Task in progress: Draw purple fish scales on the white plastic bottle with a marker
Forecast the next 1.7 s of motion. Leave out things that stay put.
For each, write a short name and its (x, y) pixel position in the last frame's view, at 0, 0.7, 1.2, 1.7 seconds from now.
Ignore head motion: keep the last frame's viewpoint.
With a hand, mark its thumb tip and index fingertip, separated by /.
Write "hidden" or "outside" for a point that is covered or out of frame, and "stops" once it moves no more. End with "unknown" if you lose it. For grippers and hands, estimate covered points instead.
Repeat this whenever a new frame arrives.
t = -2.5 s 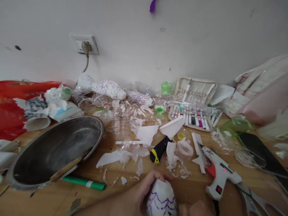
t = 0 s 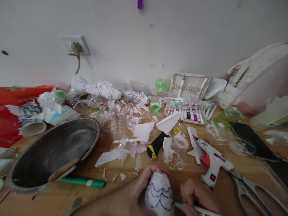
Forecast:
white marker with grey tip: (198, 211) (211, 213) (200, 206) (197, 200)
left hand: outside/(163, 179) outside/(163, 176) outside/(158, 172) outside/(162, 167)
right hand: (181, 199)/(191, 209) (186, 192)/(194, 205) (192, 194)/(190, 196) (180, 193)/(187, 190)

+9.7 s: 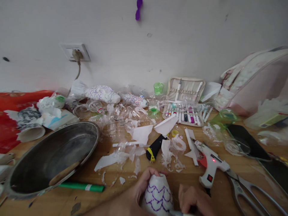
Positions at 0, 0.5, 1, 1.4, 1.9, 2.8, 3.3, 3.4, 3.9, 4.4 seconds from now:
white marker with grey tip: hidden hidden (201, 211) (201, 211) (205, 209) (183, 210) (183, 212) (186, 212) (192, 215) (206, 213)
left hand: outside/(159, 181) outside/(157, 181) outside/(158, 180) outside/(157, 182) outside/(157, 180) outside/(159, 176) outside/(159, 175) outside/(159, 176) stops

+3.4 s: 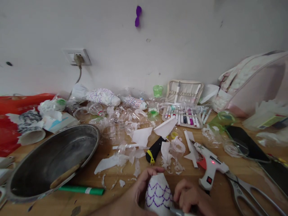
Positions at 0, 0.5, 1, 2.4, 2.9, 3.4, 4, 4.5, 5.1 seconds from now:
white marker with grey tip: (184, 214) outside (204, 213) hidden hidden outside (210, 214) (196, 215) outside
right hand: outside outside/(184, 215) (188, 205)/(187, 208) unknown

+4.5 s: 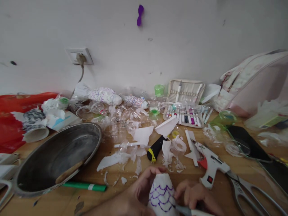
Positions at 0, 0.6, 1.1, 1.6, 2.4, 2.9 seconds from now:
white marker with grey tip: (197, 213) (182, 214) (176, 215) (179, 215) (196, 215) outside

